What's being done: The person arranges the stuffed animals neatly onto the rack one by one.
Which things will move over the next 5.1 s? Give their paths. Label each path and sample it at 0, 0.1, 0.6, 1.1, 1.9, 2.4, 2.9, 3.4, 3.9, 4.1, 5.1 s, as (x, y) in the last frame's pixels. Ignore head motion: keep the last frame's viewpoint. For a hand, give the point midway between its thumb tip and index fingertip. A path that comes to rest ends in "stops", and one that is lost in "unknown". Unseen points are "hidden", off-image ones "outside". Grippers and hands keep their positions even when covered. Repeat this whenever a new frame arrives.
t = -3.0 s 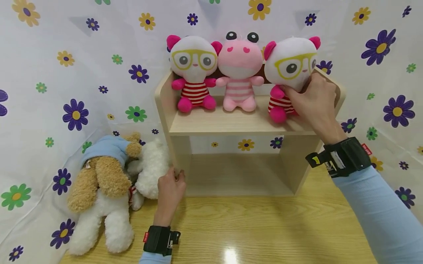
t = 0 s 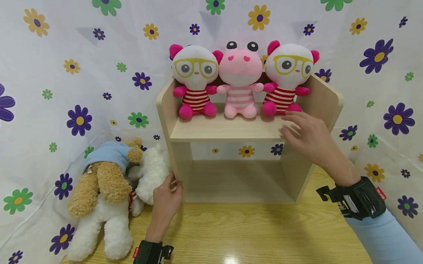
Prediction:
left hand: (175, 173) (175, 173) (176, 174) (176, 175) (173, 182) (161, 183) (152, 177) (157, 179) (162, 181) (162, 181) (156, 180)
right hand: (270, 126) (272, 129) (285, 145) (295, 160) (302, 167) (297, 165) (298, 161) (295, 162) (296, 164) stops

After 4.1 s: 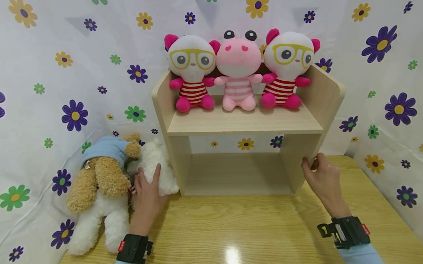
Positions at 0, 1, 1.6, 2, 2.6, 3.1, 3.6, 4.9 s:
plain white teddy bear: (155, 163) (153, 161) (147, 158) (137, 163) (129, 172) (172, 205) (168, 200) (163, 196)
left hand: (161, 176) (155, 175) (141, 174) (117, 169) (93, 166) (139, 170) (142, 179) (154, 184)

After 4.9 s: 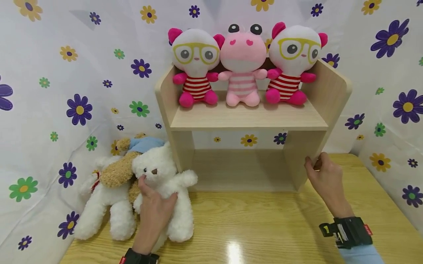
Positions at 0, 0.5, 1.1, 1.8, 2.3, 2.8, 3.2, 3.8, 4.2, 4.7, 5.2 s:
plain white teddy bear: (165, 192) (165, 192) (178, 194) (208, 177) (215, 168) (216, 160) (224, 155) (246, 155) (261, 154) (270, 154) (275, 153)
left hand: (157, 179) (151, 183) (165, 188) (198, 172) (207, 165) (210, 157) (217, 151) (237, 149) (250, 148) (258, 147) (262, 146)

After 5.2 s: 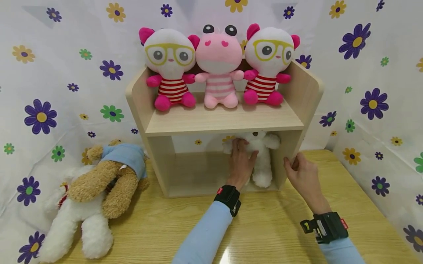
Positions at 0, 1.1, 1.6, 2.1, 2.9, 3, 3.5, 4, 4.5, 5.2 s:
left hand: (243, 147) (233, 166) (226, 152) (234, 154) (249, 164) (249, 164) (244, 158) (245, 158) (238, 163) (227, 178)

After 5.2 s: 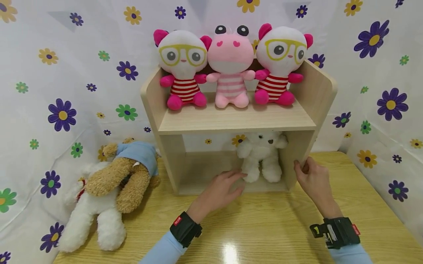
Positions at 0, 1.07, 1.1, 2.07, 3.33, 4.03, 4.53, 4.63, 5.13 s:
brown teddy bear in blue shirt: (129, 168) (129, 168) (129, 168) (129, 168) (150, 182) (155, 181) (155, 180) (155, 180) (150, 175)
left hand: (237, 178) (162, 204) (159, 205) (114, 196) (137, 168) (145, 171) (146, 170) stops

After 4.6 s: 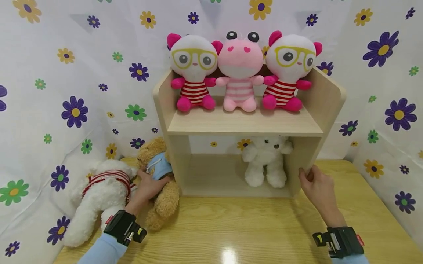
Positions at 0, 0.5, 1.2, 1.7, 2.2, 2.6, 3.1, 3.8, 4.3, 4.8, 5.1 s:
brown teddy bear in blue shirt: (160, 180) (155, 175) (160, 177) (160, 177) (158, 175) (148, 168) (133, 165) (145, 176) (169, 181) (194, 186) (210, 189)
left hand: (154, 169) (154, 170) (154, 165) (152, 164) (146, 165) (134, 162) (129, 165) (151, 193) unknown

